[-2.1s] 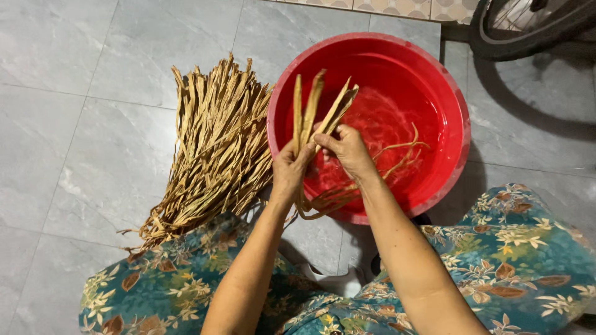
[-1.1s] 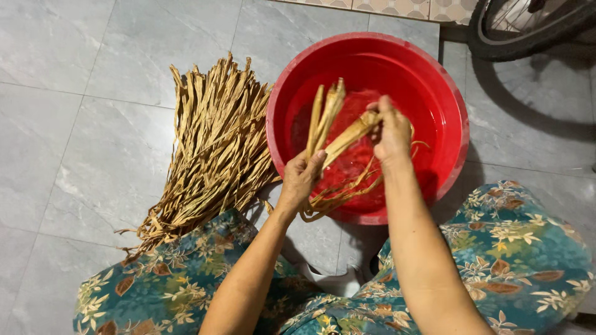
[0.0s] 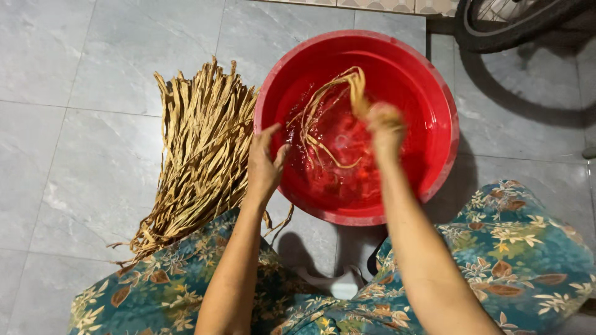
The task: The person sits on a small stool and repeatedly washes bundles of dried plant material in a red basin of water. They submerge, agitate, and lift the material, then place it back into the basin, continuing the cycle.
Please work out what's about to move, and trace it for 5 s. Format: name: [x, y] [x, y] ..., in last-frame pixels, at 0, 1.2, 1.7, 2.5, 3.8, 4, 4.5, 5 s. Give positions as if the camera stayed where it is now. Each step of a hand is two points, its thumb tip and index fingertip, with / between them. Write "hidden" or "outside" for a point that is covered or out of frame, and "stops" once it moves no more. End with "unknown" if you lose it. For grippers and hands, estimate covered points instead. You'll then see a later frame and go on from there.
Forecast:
first small bundle of dried plant strips: [359, 93] [563, 41] [588, 129] [586, 204] [476, 233] [476, 233] hidden hidden
second small bundle of dried plant strips: hidden hidden hidden hidden hidden hidden [228, 175] [191, 155]
left hand: [287, 145]/[277, 123] [278, 154]/[277, 148] [276, 157]/[278, 150] [261, 163]/[261, 158] [237, 186]/[216, 174] [227, 183]/[201, 168] [226, 170]/[223, 184] [197, 157]/[196, 154]
right hand: [376, 107]/[378, 106] [560, 95]/[562, 90] [566, 152]/[568, 147] outside [422, 169]/[410, 153] [432, 194]/[421, 178] [437, 193]/[427, 177] [425, 157]/[415, 141]

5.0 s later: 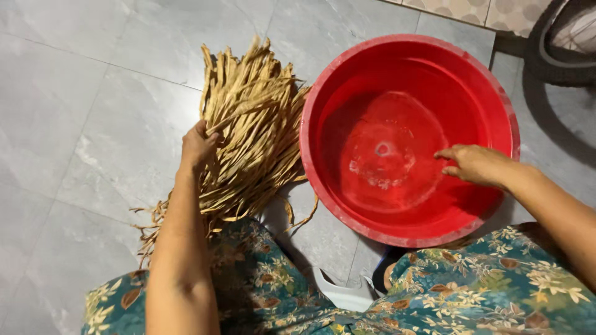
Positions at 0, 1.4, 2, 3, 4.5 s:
second small bundle of dried plant strips: [212, 128] [449, 75] [378, 143] [375, 134] [346, 117]
left hand: [218, 132]/[217, 128] [197, 180]/[175, 151] [332, 175]/[333, 155] [361, 150]/[351, 154] [302, 128]/[310, 123]
right hand: [444, 173]/[436, 155] [441, 92]/[439, 97] [367, 168]/[376, 154] [349, 147]/[343, 152] [428, 123]/[400, 138]

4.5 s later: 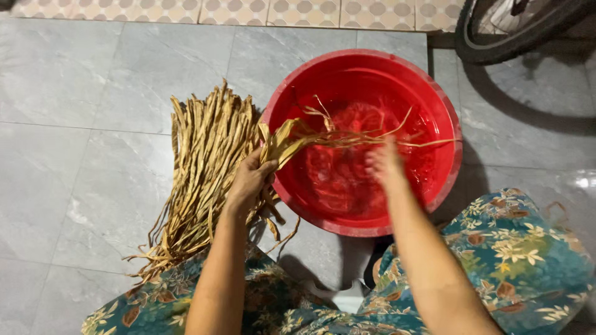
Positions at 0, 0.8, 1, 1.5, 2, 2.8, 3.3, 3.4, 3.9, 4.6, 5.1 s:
second small bundle of dried plant strips: [312, 140] [349, 155] [350, 154] [345, 147] [325, 147] [335, 151] [327, 134] [336, 135] [365, 138] [341, 148] [354, 149]
left hand: [274, 157]/[281, 151] [292, 174]/[296, 178] [285, 169]/[288, 167] [248, 150]/[257, 154] [298, 159]/[302, 158] [255, 167]/[266, 168] [324, 162]/[330, 156] [335, 169]/[341, 163] [312, 158]/[323, 155] [332, 179]/[330, 185] [277, 168]/[285, 177]
right hand: [392, 129]/[373, 148] [402, 124]/[397, 127] [421, 124]/[406, 125] [420, 125]/[414, 131] [347, 135]/[336, 144] [422, 119]/[405, 125] [330, 136]/[321, 131] [341, 128]/[334, 122] [431, 92]/[419, 99] [327, 148]/[324, 145] [431, 113]/[417, 114]

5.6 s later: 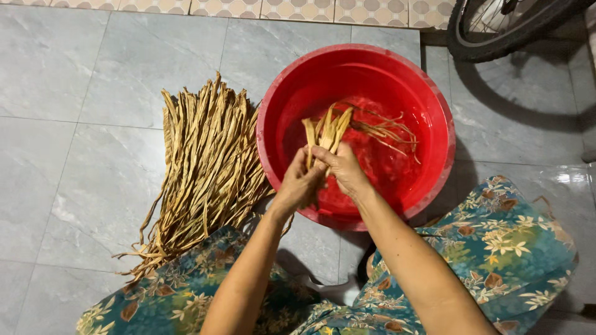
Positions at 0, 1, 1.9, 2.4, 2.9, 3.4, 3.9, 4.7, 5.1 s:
second small bundle of dried plant strips: [330, 132] [338, 134] [351, 158] [322, 144] [354, 166] [324, 136] [341, 158] [331, 153] [337, 150]
left hand: [323, 160]/[322, 154] [329, 161]/[337, 153] [339, 188]/[345, 178] [320, 170]/[321, 172] [334, 194]/[338, 190] [333, 163]/[338, 157] [327, 177]/[336, 128] [321, 155]/[326, 179] [333, 166]/[334, 186]
right hand: [318, 145]/[311, 146] [335, 141]/[328, 146] [387, 118]/[369, 121] [307, 157]/[297, 157] [376, 121]/[370, 117] [333, 144]/[314, 144] [345, 174]/[351, 169] [328, 150]/[325, 151] [337, 148]/[331, 138]

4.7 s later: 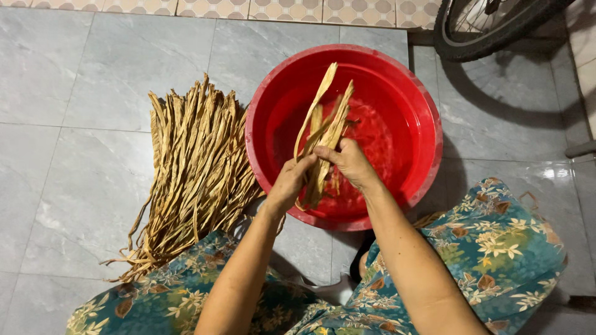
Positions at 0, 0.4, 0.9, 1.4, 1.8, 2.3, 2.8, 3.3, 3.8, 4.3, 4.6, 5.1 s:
second small bundle of dried plant strips: [322, 154] [328, 150] [322, 147] [330, 164] [320, 153] [313, 159] [312, 163] [318, 165] [318, 162] [316, 157] [289, 156] [302, 153]
left hand: [313, 156]/[318, 180] [325, 167]/[326, 187] [325, 165]/[324, 154] [331, 171]/[329, 186] [322, 167]/[325, 171] [316, 161]/[318, 159] [313, 157]/[314, 170] [315, 171]/[316, 164] [305, 158]/[319, 156] [322, 162]/[326, 164] [288, 148]/[290, 161] [307, 152]/[311, 147]
right hand: [320, 150]/[316, 151] [328, 149]/[322, 138] [314, 153]/[309, 147] [388, 108]/[375, 120] [323, 142]/[322, 141] [327, 144]/[324, 139] [324, 143]/[321, 146] [330, 146]/[323, 140] [332, 144]/[327, 114] [329, 137]/[323, 125] [373, 136]/[370, 140] [336, 153]/[338, 143]

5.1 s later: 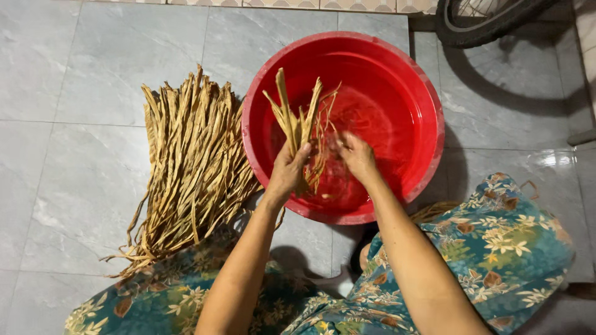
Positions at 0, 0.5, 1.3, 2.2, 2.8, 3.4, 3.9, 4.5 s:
second small bundle of dried plant strips: [301, 144] [304, 143] [311, 153] [321, 153] [330, 161] [326, 160] [324, 161] [336, 160]
left hand: [307, 144]/[310, 139] [311, 145]/[313, 135] [311, 151]/[317, 158] [323, 159]/[317, 179] [329, 171]/[322, 168] [339, 163]/[342, 155] [337, 168]/[339, 165] [328, 175]/[322, 171]
right hand: [336, 144]/[338, 133] [321, 142]/[326, 118] [323, 140]/[313, 135] [337, 130]/[327, 127] [367, 113]/[360, 117] [337, 133]/[326, 134] [356, 124]/[356, 127] [369, 125]/[372, 120]

